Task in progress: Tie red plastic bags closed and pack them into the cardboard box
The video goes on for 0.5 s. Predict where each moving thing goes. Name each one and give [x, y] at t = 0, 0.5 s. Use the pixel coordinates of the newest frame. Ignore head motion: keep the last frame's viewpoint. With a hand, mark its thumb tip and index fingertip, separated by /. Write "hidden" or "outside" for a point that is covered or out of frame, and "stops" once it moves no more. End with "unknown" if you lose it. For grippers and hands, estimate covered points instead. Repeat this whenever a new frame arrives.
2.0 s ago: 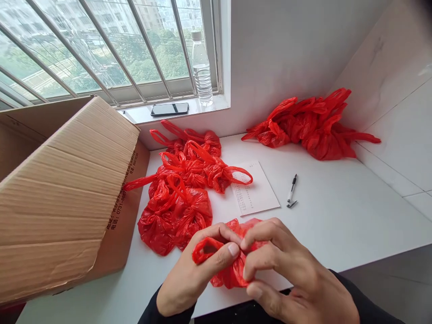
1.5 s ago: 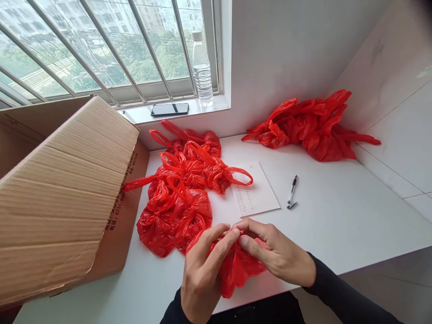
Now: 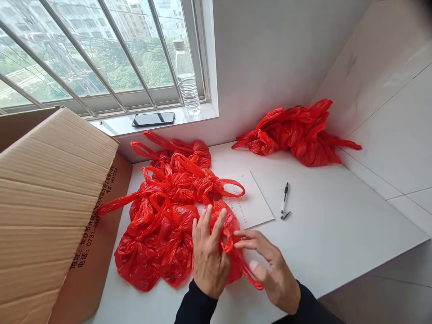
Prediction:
left hand: [218, 233]/[224, 210] [206, 232]/[218, 206]
right hand: [247, 261]/[233, 243] [249, 221]/[247, 203]

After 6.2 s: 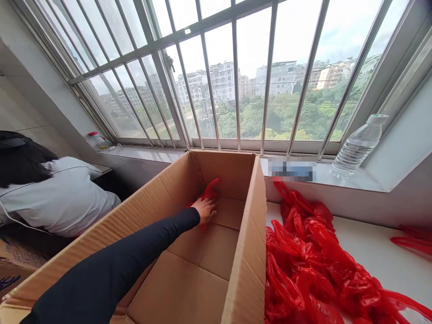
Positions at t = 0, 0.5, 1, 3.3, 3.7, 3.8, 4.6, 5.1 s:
small knotted red bag: [294, 205] [294, 205] [293, 212] [219, 207] [214, 208] [212, 208] [212, 204] [212, 204]
small knotted red bag: [319, 216] [319, 216] [319, 216] [319, 216] [319, 216] [319, 216] [315, 211] [335, 192]
left hand: [216, 212]/[217, 206] [196, 171]/[197, 168] [163, 172]/[163, 163] [218, 208]/[222, 202] unknown

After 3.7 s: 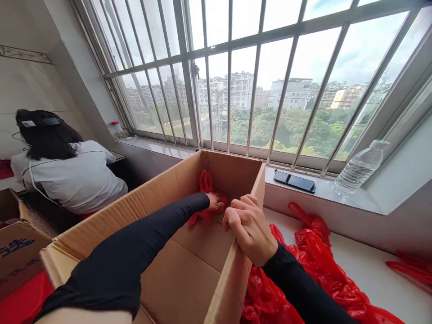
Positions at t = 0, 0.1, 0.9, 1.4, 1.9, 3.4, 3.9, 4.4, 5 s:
small knotted red bag: [317, 227] [317, 227] [313, 221] [332, 201] [210, 192] hidden hidden hidden hidden
red bag with loop handles: [342, 291] [342, 291] [342, 291] [342, 291] [342, 291] [342, 291] [342, 291] [353, 289] [222, 180]
right hand: [232, 209]/[230, 231] [232, 208]/[230, 230] [313, 221]/[321, 224] [338, 182]/[341, 183] [217, 182]/[214, 177] [226, 223]/[220, 236] [246, 219]/[240, 208] [360, 277]/[361, 278] [222, 199]/[210, 182]

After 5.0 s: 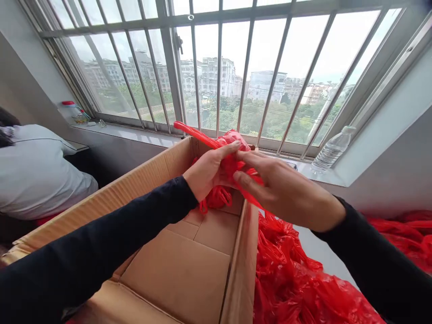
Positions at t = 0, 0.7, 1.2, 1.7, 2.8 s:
red bag with loop handles: [232, 157] [225, 188] hidden hidden hidden
knotted red plastic bag: [278, 238] [278, 238] [278, 238] [290, 231] [283, 158]
left hand: [240, 144]/[247, 156] [234, 180]/[231, 181] unknown

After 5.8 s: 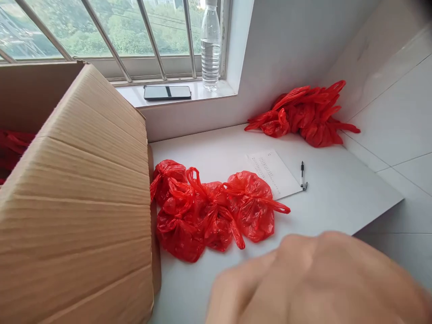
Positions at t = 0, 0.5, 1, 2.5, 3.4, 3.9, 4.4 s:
knotted red plastic bag: [217, 219] [216, 221] [200, 192] hidden [1, 260] [19, 253] [34, 247]
knotted red plastic bag: [169, 182] [169, 182] [169, 182] [169, 182] hidden hidden [169, 202]

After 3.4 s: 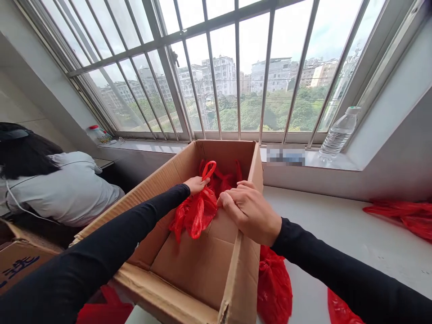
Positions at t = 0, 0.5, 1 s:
right hand: [223, 194]/[229, 215] [225, 197]/[227, 219] [273, 209]/[276, 207]

